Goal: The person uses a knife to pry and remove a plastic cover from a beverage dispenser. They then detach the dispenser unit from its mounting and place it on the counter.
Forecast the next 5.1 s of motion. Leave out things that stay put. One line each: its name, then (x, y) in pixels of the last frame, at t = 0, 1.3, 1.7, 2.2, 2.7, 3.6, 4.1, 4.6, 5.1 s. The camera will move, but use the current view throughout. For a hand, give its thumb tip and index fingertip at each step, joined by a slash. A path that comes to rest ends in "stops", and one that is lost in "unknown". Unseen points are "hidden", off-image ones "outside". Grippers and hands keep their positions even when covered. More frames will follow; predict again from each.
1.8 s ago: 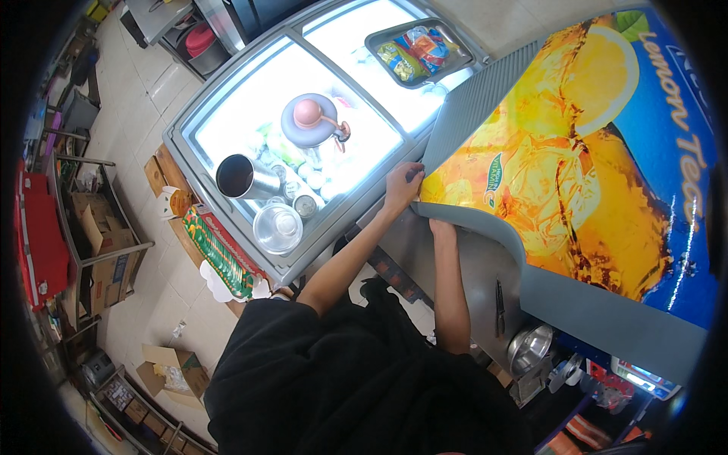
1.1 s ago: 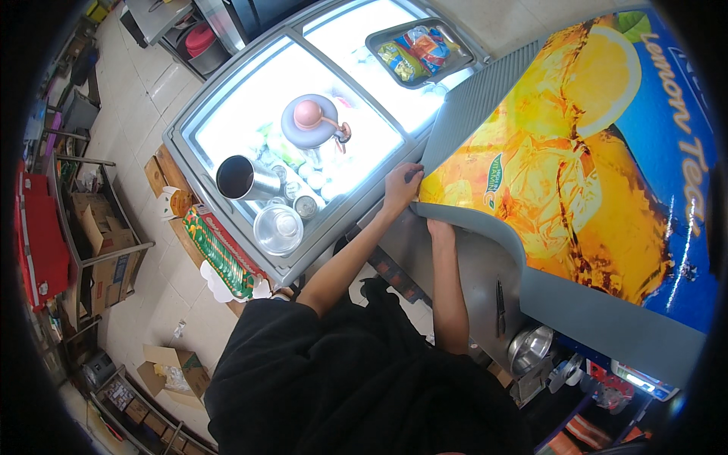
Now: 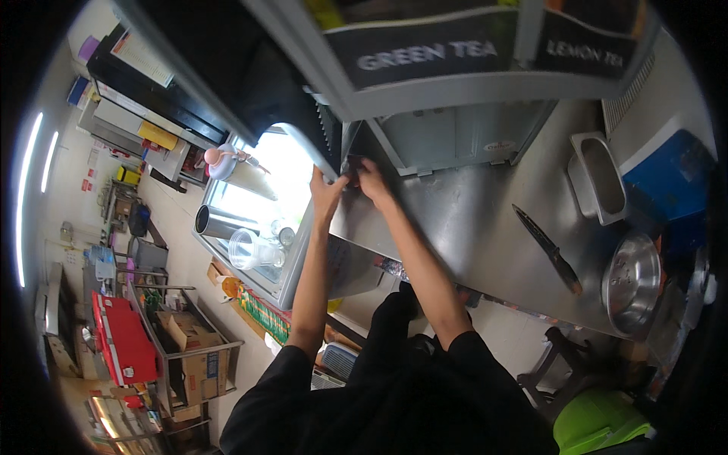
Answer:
grey side panel with Lemon Tea graphic: (256, 74) (202, 97) (209, 96) (198, 89) (292, 44) (417, 13) (417, 13) outside outside
left hand: (346, 175)/(333, 161) (325, 178)/(318, 164) (329, 178)/(321, 164) (333, 175)/(322, 161) (337, 151)/(340, 146) (365, 216)/(372, 220) (525, 280)/(527, 280) (352, 22)/outside (333, 93)/(316, 84)
right hand: (359, 169)/(355, 159) (333, 167)/(324, 157) (330, 168)/(327, 156) (332, 163)/(327, 149) (352, 157)/(347, 151) (403, 200)/(410, 188) (569, 288)/(570, 284) (625, 258)/(630, 259) (417, 179)/(427, 158)

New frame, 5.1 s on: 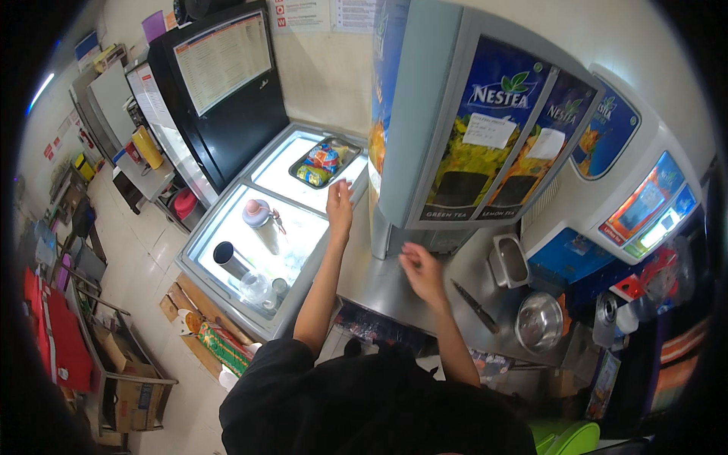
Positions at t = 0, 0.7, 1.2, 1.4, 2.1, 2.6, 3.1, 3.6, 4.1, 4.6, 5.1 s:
grey side panel with Lemon Tea graphic: (396, 125) (403, 136) (395, 121) (387, 113) (390, 117) (384, 107) (388, 115) (397, 114) (393, 115) (381, 114) (336, 136)
Nestea front cover with two flavour labels: (512, 136) (512, 136) (512, 136) (512, 136) (512, 136) (512, 136) (512, 136) (502, 143) (502, 148) (494, 150) (477, 167)
left hand: (362, 195)/(346, 182) (374, 237)/(349, 206) (361, 235)/(335, 207) (343, 226)/(327, 208) (365, 230)/(342, 207) (355, 224)/(332, 202) (358, 228)/(335, 206) (379, 234)/(353, 209) (382, 237)/(360, 210) (387, 241)/(364, 218) (377, 235)/(358, 219)
right hand: (407, 257)/(411, 246) (360, 234)/(388, 220) (351, 214)/(358, 209) (342, 209)/(345, 206) (372, 145)/(393, 133) (364, 138)/(385, 127) (452, 77)/(487, 54) (465, 0)/(493, 20) outside/(499, 27) (574, 29)/(573, 54) (582, 93)/(585, 120)

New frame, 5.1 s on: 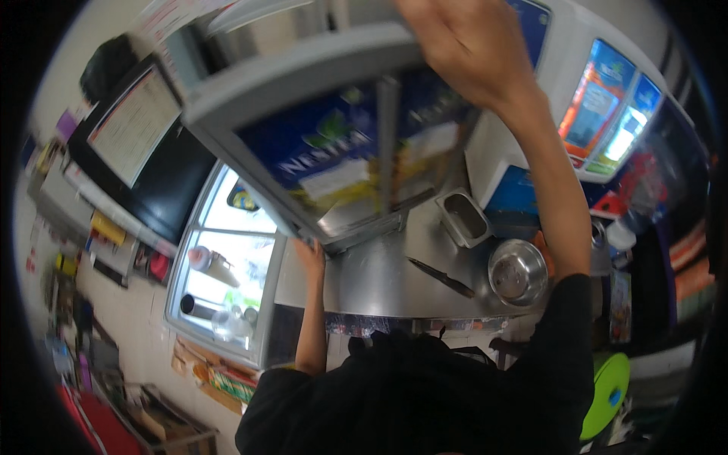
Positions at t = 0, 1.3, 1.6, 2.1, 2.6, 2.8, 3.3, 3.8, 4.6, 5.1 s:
grey side panel with Lemon Tea graphic: (233, 165) (286, 129) (286, 129) (286, 129) (286, 129) (286, 129) (262, 123) (231, 127) (224, 109) (213, 114)
Nestea front cover with two flavour labels: (353, 148) (130, 215) (150, 252) (198, 250) (201, 238) stops
steel tumbler: (198, 307) (198, 307) (198, 307) (195, 283) (196, 273) stops
left hand: (318, 237)/(295, 229) (220, 343)/(218, 345) (222, 310)/(195, 307) (225, 292)/(207, 280) (223, 279)/(209, 269) (208, 292)/(195, 285) (298, 189)/(227, 161) (253, 195)/(208, 176) (255, 177)/(205, 165) (253, 192)/(214, 179)
right hand: (400, 7)/(437, 39) (124, 223)/(128, 206) (144, 259)/(143, 256) (183, 277)/(184, 278) (147, 261)/(154, 257) (176, 187)/(197, 181) (452, 44)/(486, 33) (455, 60)/(475, 42) (199, 138)/(207, 103) (161, 154)/(173, 129)

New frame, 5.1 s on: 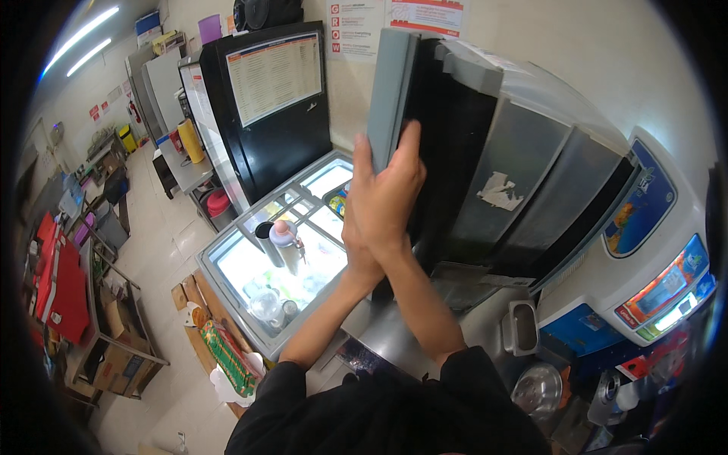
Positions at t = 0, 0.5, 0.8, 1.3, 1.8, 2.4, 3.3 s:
grey side panel with Lemon Tea graphic: (387, 125) (398, 126) (410, 156) (431, 174) (321, 234) outside outside
left hand: (398, 224)/(369, 189) (392, 219)/(357, 179) (360, 244)/(363, 246) (363, 258)/(368, 262) (385, 365)/(330, 361) outside outside
right hand: (357, 141)/(383, 127) (359, 137)/(377, 137) (366, 156)/(383, 147) (401, 175)/(430, 141) (374, 376)/(360, 336) (177, 419)/(159, 379) outside

